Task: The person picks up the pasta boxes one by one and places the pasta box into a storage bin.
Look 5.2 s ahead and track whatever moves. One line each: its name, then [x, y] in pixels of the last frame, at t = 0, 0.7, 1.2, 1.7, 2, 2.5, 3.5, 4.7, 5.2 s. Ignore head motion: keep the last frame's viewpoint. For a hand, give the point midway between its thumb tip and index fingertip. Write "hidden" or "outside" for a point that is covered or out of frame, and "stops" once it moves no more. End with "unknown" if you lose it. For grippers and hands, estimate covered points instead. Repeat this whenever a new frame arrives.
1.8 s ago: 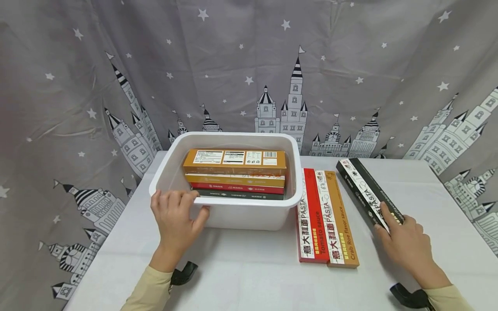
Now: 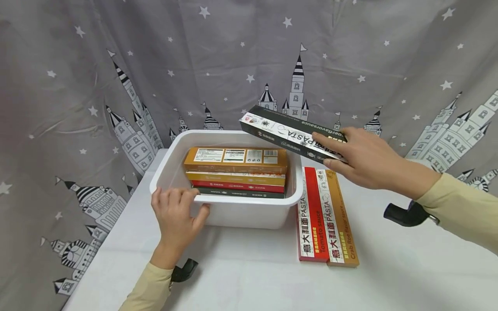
black and white pasta box: [294, 136] [246, 142] [238, 144] [236, 146] [234, 148] stops
right hand: [310, 153] [262, 150] [248, 151] [243, 152] [240, 154] [235, 154] [239, 154] [246, 155] [250, 152]

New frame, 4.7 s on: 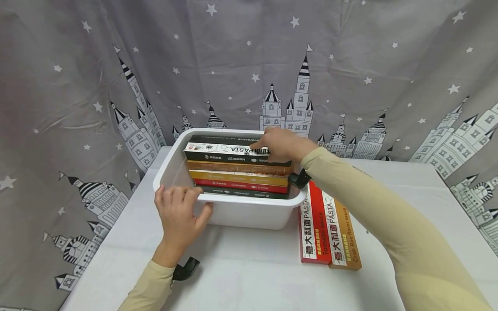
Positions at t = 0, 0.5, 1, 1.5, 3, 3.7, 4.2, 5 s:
right hand: [250, 155] [255, 152] [300, 143] [338, 158] [323, 221] [322, 224] [324, 225] [331, 226]

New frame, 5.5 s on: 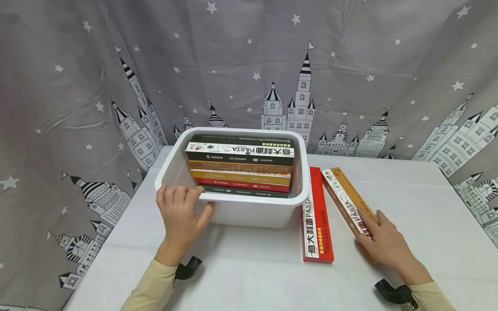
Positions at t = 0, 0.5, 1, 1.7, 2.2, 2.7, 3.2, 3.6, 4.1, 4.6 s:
orange and white pasta box: [353, 207] [357, 205] [357, 204] [357, 204] [357, 202] [362, 173] [353, 140] [332, 126] [296, 127] [257, 135]
right hand: [347, 220] [354, 218] [352, 219] [353, 219] [354, 215] [364, 188] [361, 157] [341, 143] [309, 142] [272, 147]

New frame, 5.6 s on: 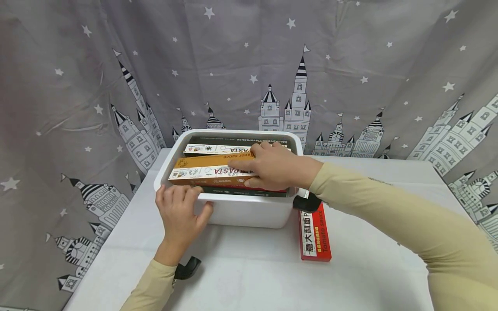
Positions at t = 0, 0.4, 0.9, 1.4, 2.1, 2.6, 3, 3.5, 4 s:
orange and white pasta box: [224, 170] [228, 178] [229, 181] [228, 183] [230, 185] [231, 187] [233, 189] stops
right hand: [227, 174] [224, 183] [220, 187] [222, 188] [229, 190] [236, 192] [235, 196] [236, 195] [235, 190]

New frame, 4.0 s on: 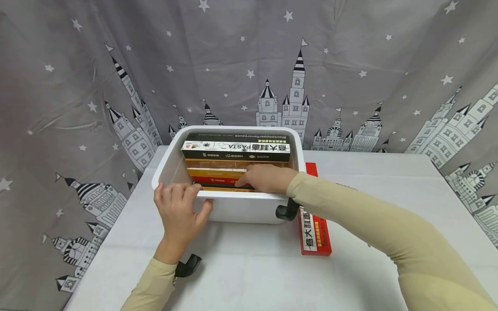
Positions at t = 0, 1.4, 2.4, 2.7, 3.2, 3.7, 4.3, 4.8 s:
red and white pasta box: [314, 217] [314, 217] [314, 217] [314, 217] [315, 208] [315, 207] [329, 199] [330, 200]
right hand: [234, 187] [321, 172] [327, 204] [312, 214] [296, 216] [296, 217] [330, 218] [328, 220]

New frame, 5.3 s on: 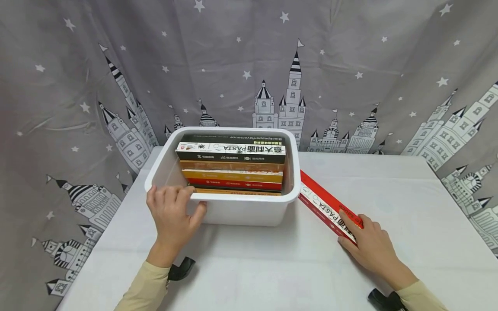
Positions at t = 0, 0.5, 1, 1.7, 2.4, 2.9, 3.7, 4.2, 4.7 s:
red and white pasta box: [324, 205] [326, 205] [325, 204] [325, 204] [336, 190] [345, 162] [302, 129] [257, 128] [224, 144]
right hand: [330, 226] [334, 229] [330, 226] [328, 225] [338, 210] [354, 181] [323, 150] [282, 145] [246, 155]

